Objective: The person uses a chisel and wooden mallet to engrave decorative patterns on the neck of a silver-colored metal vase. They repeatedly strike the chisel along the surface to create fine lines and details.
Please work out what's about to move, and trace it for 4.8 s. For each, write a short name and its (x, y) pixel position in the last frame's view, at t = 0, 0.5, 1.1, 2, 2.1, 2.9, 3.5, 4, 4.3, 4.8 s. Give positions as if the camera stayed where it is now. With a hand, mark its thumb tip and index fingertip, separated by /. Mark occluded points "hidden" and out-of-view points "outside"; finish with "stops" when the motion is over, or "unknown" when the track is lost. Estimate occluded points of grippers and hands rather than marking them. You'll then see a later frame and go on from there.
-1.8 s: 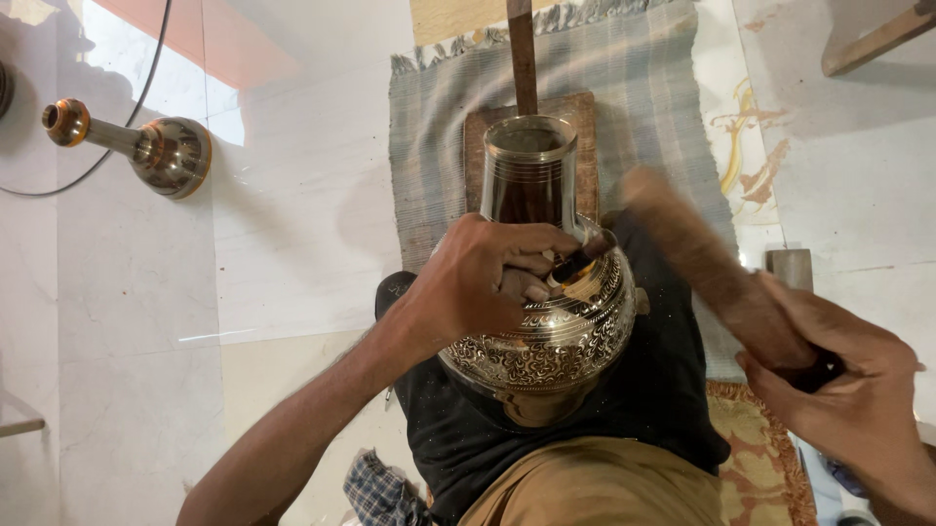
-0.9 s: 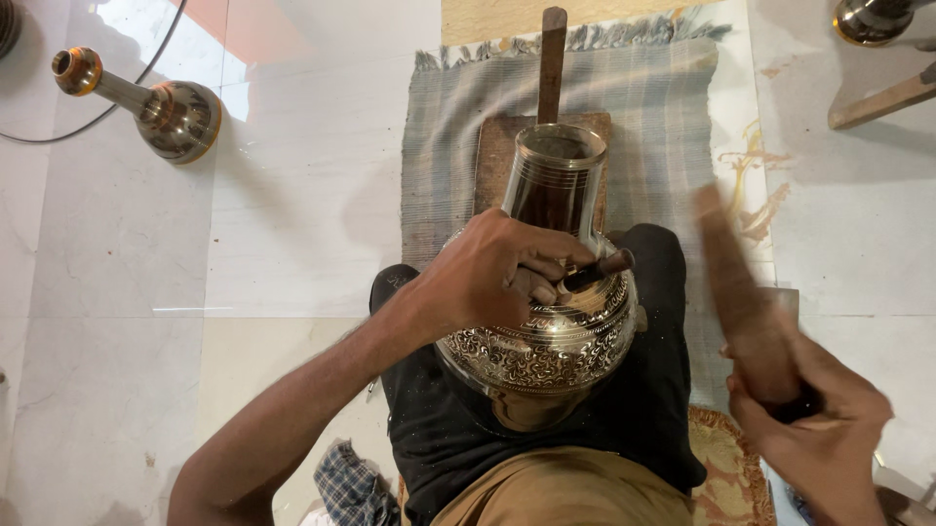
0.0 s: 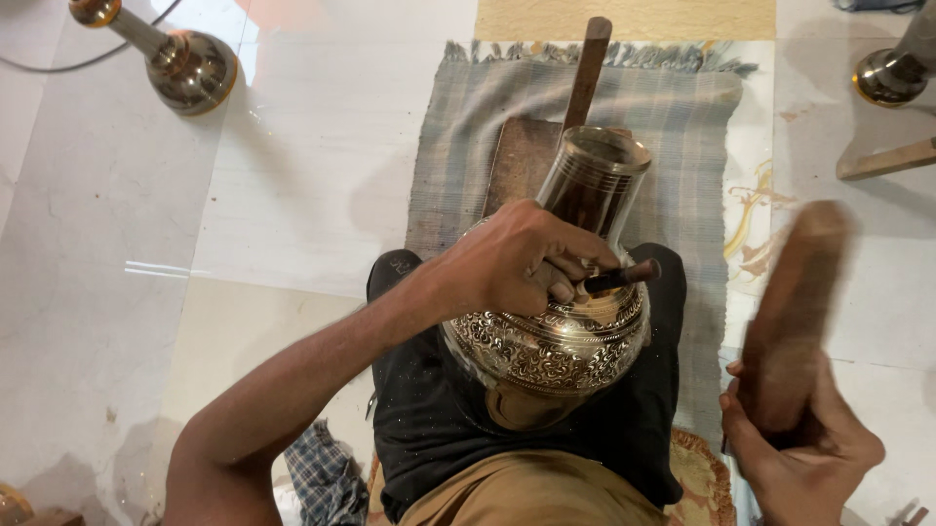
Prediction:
small dark-handled chisel: (617, 278) (613, 275) (610, 269) (610, 273) (610, 272) (608, 269) (607, 265) (603, 265) (598, 254) (597, 257)
wooden mallet stick: (793, 321) (720, 330) (720, 315) (755, 321) (733, 333) (748, 316) (734, 316) (818, 299) (775, 306) (769, 302)
left hand: (543, 284)/(610, 261) (546, 280)/(606, 258) (537, 281)/(597, 253) (547, 281)/(600, 257) (548, 280)/(605, 256) (548, 272)/(599, 254) (550, 272)/(595, 256) (545, 272)/(594, 255) (535, 264)/(591, 240) (540, 265)/(590, 238)
right hand: (739, 391)/(784, 336) (723, 409)/(757, 341) (719, 409)/(747, 334) (726, 397)/(771, 328) (722, 397)/(755, 337) (730, 392)/(762, 321) (740, 400)/(767, 325) (747, 398)/(795, 327) (779, 397)/(815, 320) (749, 390)/(791, 306)

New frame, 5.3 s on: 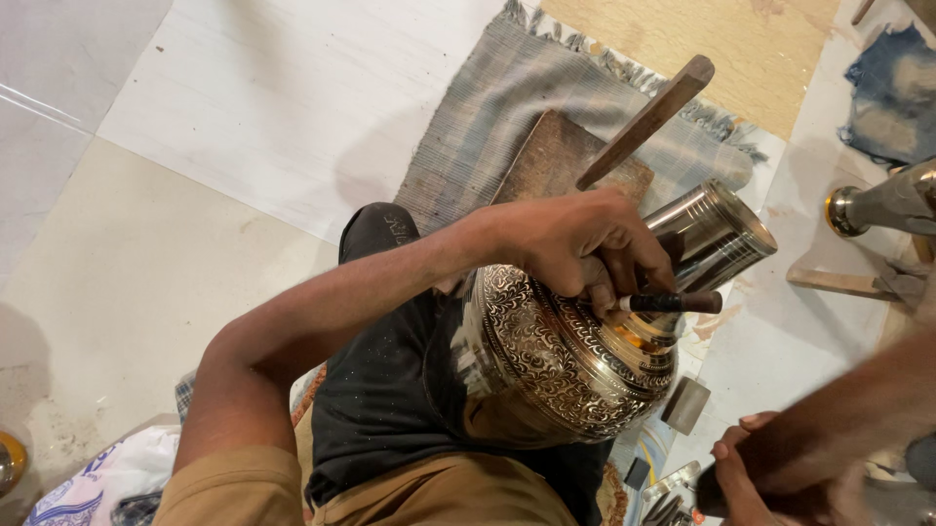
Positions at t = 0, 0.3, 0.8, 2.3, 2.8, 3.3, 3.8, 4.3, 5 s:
small dark-handled chisel: (668, 302) (662, 311) (659, 260) (664, 317) (664, 313) (658, 308) (652, 303) stops
wooden mallet stick: (834, 424) (752, 397) (761, 413) (818, 406) (846, 407) (818, 410) (782, 401) (873, 405) (770, 404)
left hand: (596, 293)/(671, 290) (594, 291)/(672, 297) (631, 288)/(681, 256) (606, 320)/(674, 305) (607, 319)/(676, 304) (603, 309)/(668, 301) stops
right hand: (724, 462)/(779, 409) (741, 463)/(797, 413) (685, 468)/(753, 417) (752, 472)/(764, 428) (751, 489)/(798, 420) (751, 477)/(795, 426) (756, 484)/(775, 433) (757, 468)/(807, 438) (754, 486)/(793, 418)

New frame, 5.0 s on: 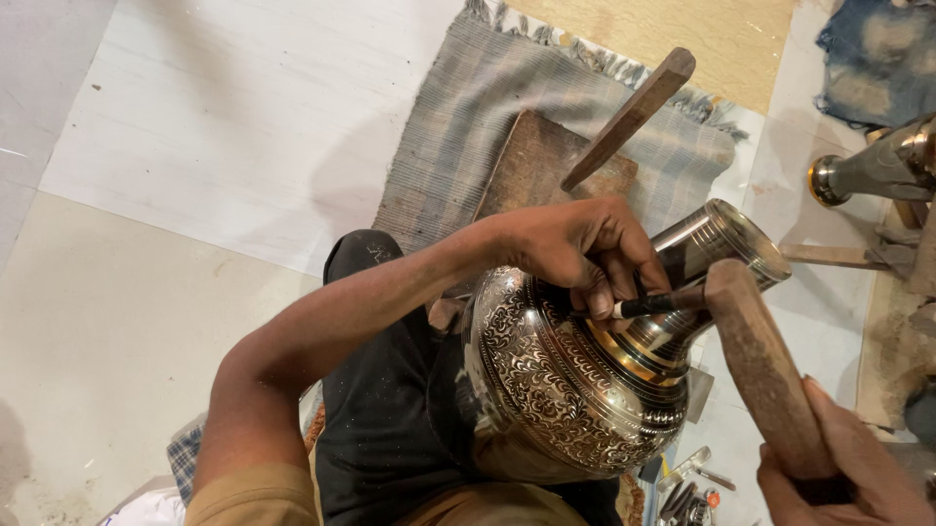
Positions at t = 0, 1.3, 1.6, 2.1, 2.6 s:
engraved silver metal vase: (605, 346) (618, 364) (616, 357) stops
wooden mallet stick: (772, 380) (832, 396) (850, 384) (771, 398) (762, 400)
right hand: (764, 461)/(797, 393) (755, 449)/(786, 405) (783, 445)/(833, 410) (776, 457)/(794, 425) (780, 447)/(792, 429)

